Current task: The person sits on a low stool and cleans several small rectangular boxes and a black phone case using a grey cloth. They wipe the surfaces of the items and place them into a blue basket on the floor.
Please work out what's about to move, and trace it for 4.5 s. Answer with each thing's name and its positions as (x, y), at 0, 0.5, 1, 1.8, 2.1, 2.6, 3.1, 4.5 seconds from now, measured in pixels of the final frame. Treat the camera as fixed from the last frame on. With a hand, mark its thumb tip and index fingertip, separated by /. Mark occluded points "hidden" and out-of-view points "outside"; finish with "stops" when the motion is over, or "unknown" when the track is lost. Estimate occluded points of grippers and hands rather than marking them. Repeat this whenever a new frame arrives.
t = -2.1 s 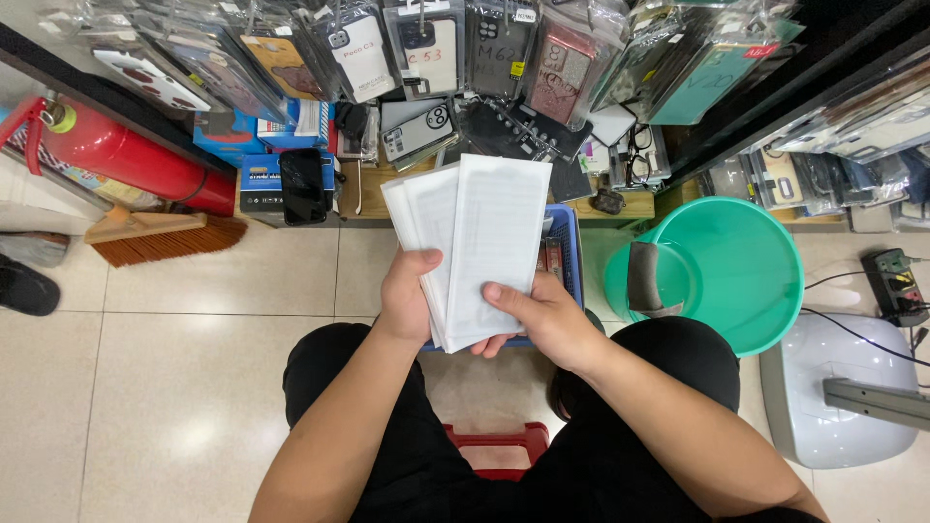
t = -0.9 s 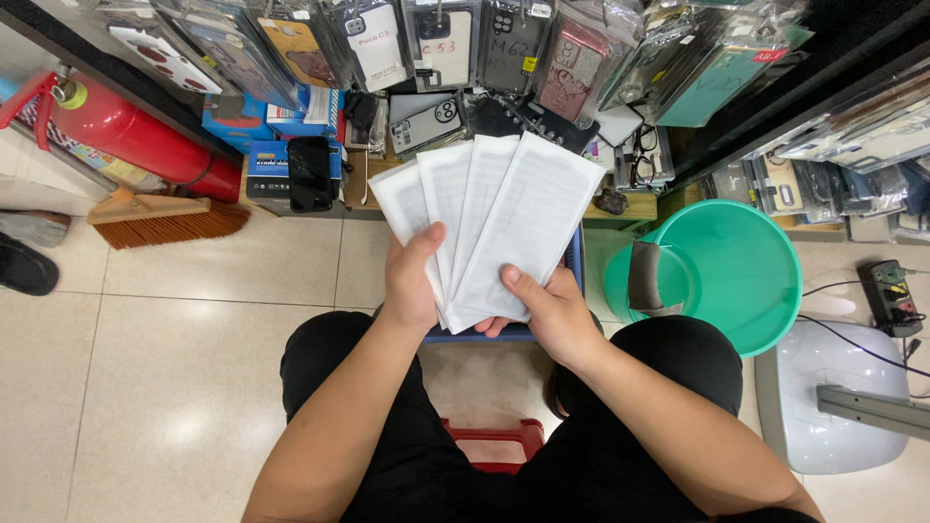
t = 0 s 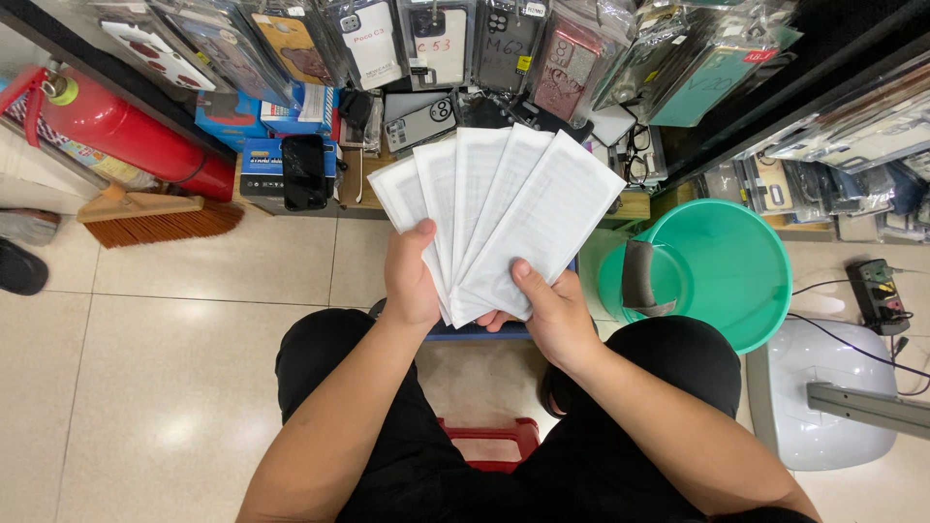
stack of white paper sleeves: (491, 221) (492, 213) (495, 206) (505, 192) (514, 184) (531, 176) (549, 175) (486, 218)
left hand: (442, 215)/(434, 175) (442, 206)/(426, 168) (435, 217)/(422, 173) (436, 212)/(422, 172) (439, 206)/(426, 169) (429, 211)/(438, 185) (402, 204)/(435, 176) (487, 233)/(469, 199)
right hand: (515, 261)/(490, 284) (524, 258)/(498, 278) (537, 248)/(510, 268) (560, 234)/(534, 250) (571, 223)/(543, 236) (582, 217)/(553, 234) (575, 226)/(547, 243) (481, 266)/(480, 247)

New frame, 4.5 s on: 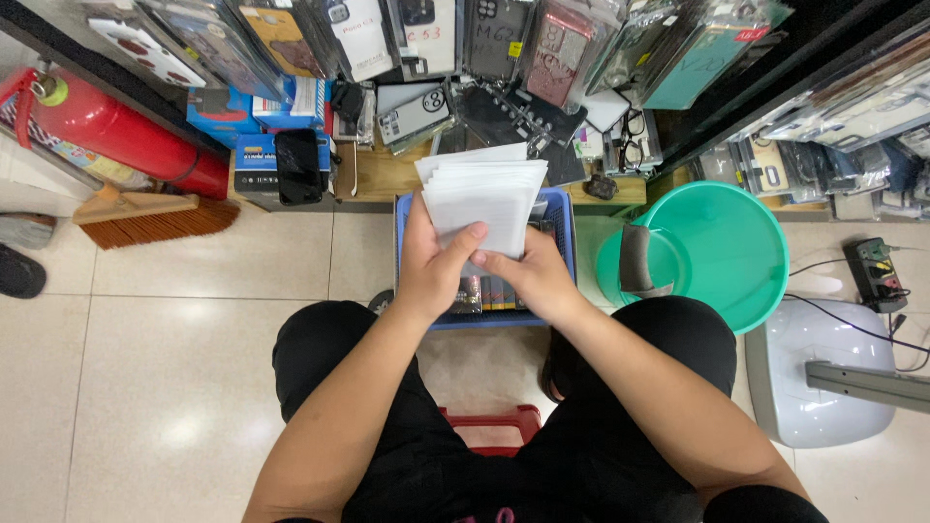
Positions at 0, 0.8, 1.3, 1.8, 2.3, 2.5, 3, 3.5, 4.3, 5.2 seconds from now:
stack of white paper sleeves: (480, 203) (467, 251) (456, 239) (548, 180) (575, 178) (563, 195) (566, 205) (594, 206) (551, 232) (509, 238)
red and black screen protector box: (465, 291) (465, 291) (465, 291) (457, 266) (503, 179) (497, 223) (463, 248) (501, 270) (499, 259) (506, 256)
left hand: (480, 217)/(462, 184) (463, 267)/(454, 230) (456, 245)/(441, 217) (472, 285)/(425, 266) (529, 251)/(494, 211) (501, 275)/(487, 209) (451, 239)/(445, 192) (485, 268)/(481, 234) (488, 267)/(471, 235) (488, 266)/(471, 225)
right hand: (477, 253)/(475, 234) (464, 266)/(481, 239) (460, 261)/(467, 248) (533, 198)/(543, 183) (572, 192)/(569, 163) (554, 220)/(556, 182) (558, 231)/(562, 186) (579, 239)/(598, 196) (529, 262)/(548, 218) (531, 243)/(530, 240)

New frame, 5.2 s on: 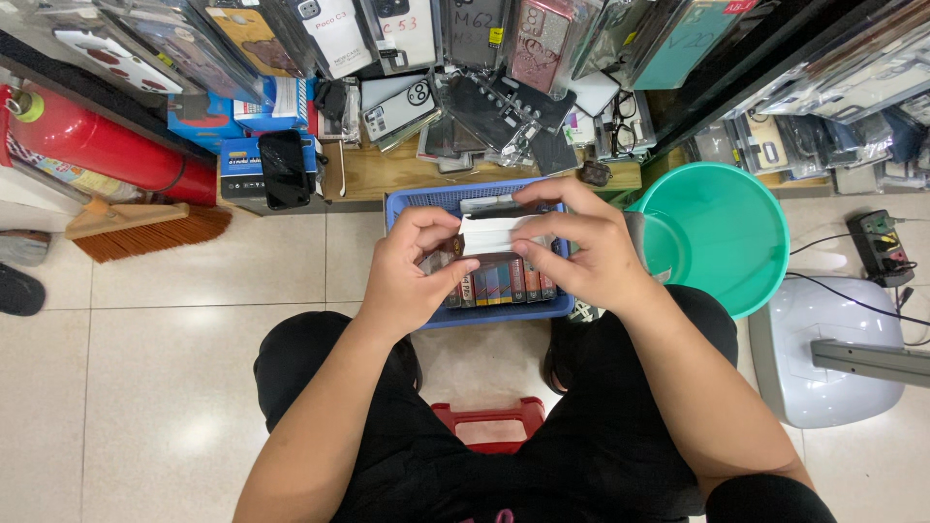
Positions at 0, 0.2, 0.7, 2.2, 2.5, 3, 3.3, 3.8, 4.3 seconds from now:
stack of white paper sleeves: (494, 235) (491, 235) (490, 230) (490, 228) (484, 214) hidden hidden hidden hidden
red and black screen protector box: (491, 254) (490, 255) (481, 274) (478, 272) (479, 265) (483, 300) (481, 299) (489, 306) (486, 307)
left hand: (475, 264)/(455, 223) (472, 262)/(454, 223) (474, 263)/(451, 216) (474, 260)/(455, 213) (461, 241)/(431, 201) (457, 245)/(436, 232) (446, 242)/(408, 219) (476, 250)/(474, 249) (456, 252)/(478, 265)
right hand: (516, 240)/(515, 236) (514, 245)/(507, 235) (502, 252)/(494, 234) (501, 251)/(492, 235) (511, 236)/(535, 190) (517, 238)/(531, 209) (501, 246)/(506, 233) (517, 247)/(500, 241) (538, 243)/(503, 259)

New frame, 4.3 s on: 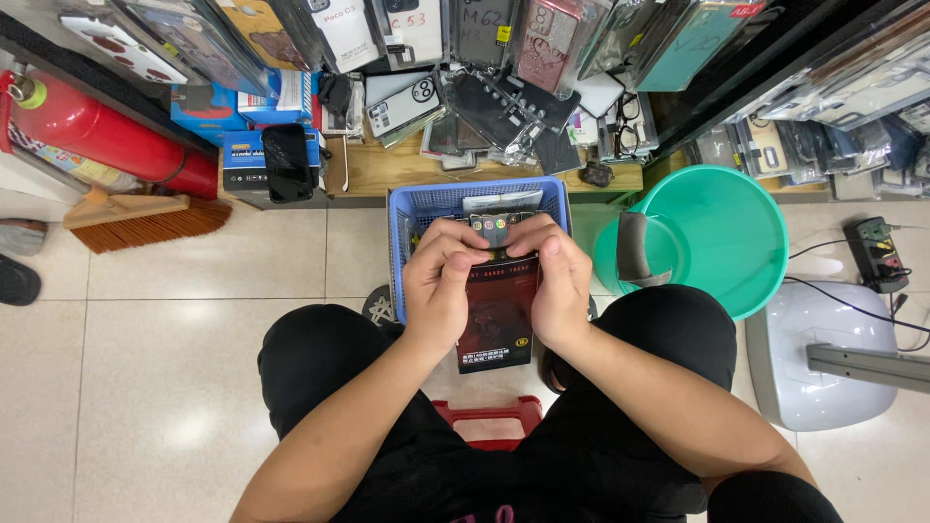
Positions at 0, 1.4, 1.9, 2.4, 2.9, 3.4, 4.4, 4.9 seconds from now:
red and black screen protector box: (496, 302) (455, 249) (464, 261) (433, 261) (454, 269) (448, 255) (475, 301) (487, 307)
grey cloth: (634, 250) (633, 252) (671, 204) (442, 259) (452, 259) (525, 227) (507, 274) (527, 292)
left hand: (467, 247)/(487, 261) (455, 232)/(436, 171) (446, 237)/(472, 189) (394, 237)/(429, 202) (427, 230)/(458, 174) (408, 211)/(456, 197) (501, 293)/(482, 208) (507, 312)/(466, 192)
right hand: (548, 239)/(511, 256) (642, 242)/(638, 240) (653, 206)/(680, 163) (445, 310)/(415, 250) (438, 334)/(427, 254) (534, 261)/(509, 199) (534, 320)/(481, 242) (547, 347)/(490, 265)

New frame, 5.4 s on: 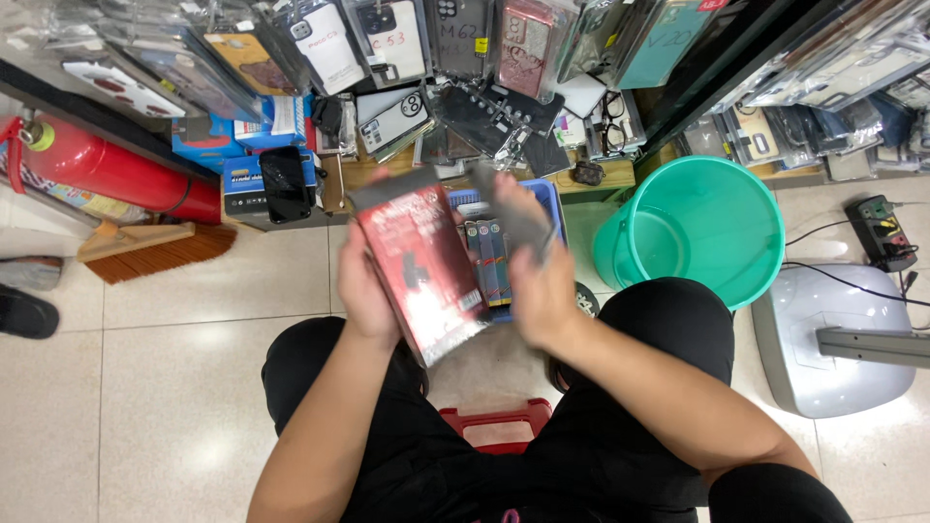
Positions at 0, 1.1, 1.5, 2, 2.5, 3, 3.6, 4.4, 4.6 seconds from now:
red and black screen protector box: (421, 266) (408, 272) (460, 311) (416, 275) (465, 318) (433, 280) (475, 310) (417, 266) (437, 288)
grey cloth: (516, 218) (420, 361) (465, 233) (419, 370) (470, 239) (485, 240) (464, 229) (435, 360) (456, 314)
left hand: (358, 219)/(391, 169) (367, 209)/(389, 202) (448, 233)/(465, 225) (372, 208)/(389, 205) (464, 241)/(474, 210) (390, 215)/(425, 221) (454, 251)/(478, 215) (389, 237)/(384, 185) (414, 236)/(413, 189)
right hand: (523, 256)/(491, 191) (457, 445)/(404, 383) (477, 285)/(452, 223) (448, 457)/(401, 387) (479, 283)/(450, 226) (497, 288)/(483, 215) (464, 258)/(451, 200) (462, 426)/(425, 362) (483, 361)/(445, 299)

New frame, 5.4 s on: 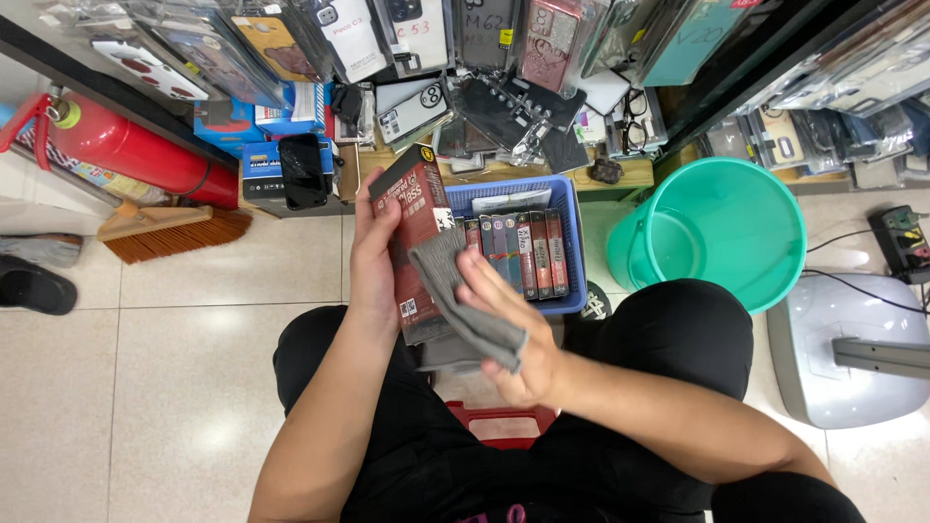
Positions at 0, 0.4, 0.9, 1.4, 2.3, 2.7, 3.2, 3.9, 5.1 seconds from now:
red and black screen protector box: (417, 244) (495, 291) (487, 288) (439, 269) (449, 261) (446, 271) (391, 222) (378, 228) (425, 241)
grey cloth: (462, 305) (530, 194) (530, 209) (434, 308) (449, 269) (532, 203) (490, 237) (474, 282) (646, 245)
left hand: (391, 204)/(377, 171) (489, 248)/(460, 202) (504, 241)/(494, 208) (363, 219)/(433, 188) (383, 208)/(442, 180) (362, 206)/(431, 179) (289, 257)/(269, 193) (377, 291)/(295, 211) (401, 185)/(387, 167)
right hand: (487, 368)/(456, 292) (554, 226)/(515, 202) (558, 222)/(524, 222) (424, 385)/(399, 325) (428, 343)/(406, 284) (561, 142)/(550, 162) (515, 206)/(474, 195) (498, 243)/(477, 247) (657, 245)/(665, 241)

